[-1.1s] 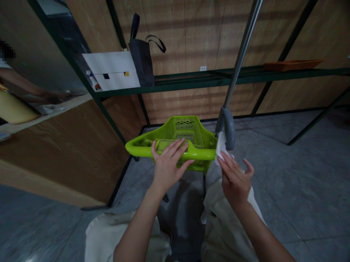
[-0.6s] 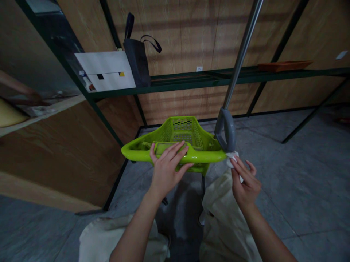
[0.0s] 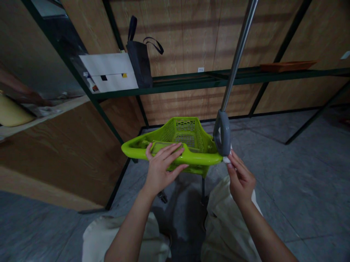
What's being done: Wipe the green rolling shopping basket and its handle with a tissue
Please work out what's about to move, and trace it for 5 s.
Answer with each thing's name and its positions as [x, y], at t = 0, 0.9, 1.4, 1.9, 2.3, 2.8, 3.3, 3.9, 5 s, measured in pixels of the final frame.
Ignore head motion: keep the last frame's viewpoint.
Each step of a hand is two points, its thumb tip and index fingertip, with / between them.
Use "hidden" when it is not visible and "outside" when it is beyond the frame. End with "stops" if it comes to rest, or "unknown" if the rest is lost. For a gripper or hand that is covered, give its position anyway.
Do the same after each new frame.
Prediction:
green rolling shopping basket: [180, 144] [172, 141] [176, 147] [177, 148] [176, 149] [179, 151] [180, 151] stops
white tissue: [227, 158] [178, 158] [186, 148] [170, 129] [156, 126] [150, 135] [148, 149] [141, 136] [131, 124]
left hand: [186, 164]/[186, 150] [175, 160]/[162, 139] [170, 160]/[156, 143] [158, 164]/[157, 145] [152, 162]/[159, 146] [144, 161]/[154, 148] [137, 156]/[137, 143] [137, 156]/[137, 143] [137, 156]/[143, 143]
right hand: [227, 165]/[228, 155] [185, 176]/[175, 167] [194, 162]/[186, 153] [180, 146]/[167, 145] [172, 143]/[158, 144] [163, 144]/[149, 146] [160, 151]/[145, 153] [156, 142]/[142, 144] [154, 133]/[134, 135]

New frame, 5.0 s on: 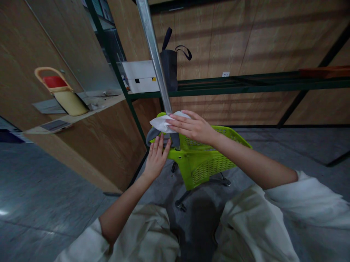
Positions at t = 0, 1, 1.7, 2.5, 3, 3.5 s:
white tissue: [166, 122] [216, 150] [244, 91] [204, 154] stops
left hand: [163, 152]/[170, 140] [162, 153]/[171, 141] [164, 156]/[172, 144] [62, 132]/[45, 123] [61, 132]/[56, 128] [61, 131]/[57, 128]
right hand: [183, 133]/[168, 133] [202, 138]/[201, 139] [231, 92]/[236, 100] [201, 147]/[201, 151] stops

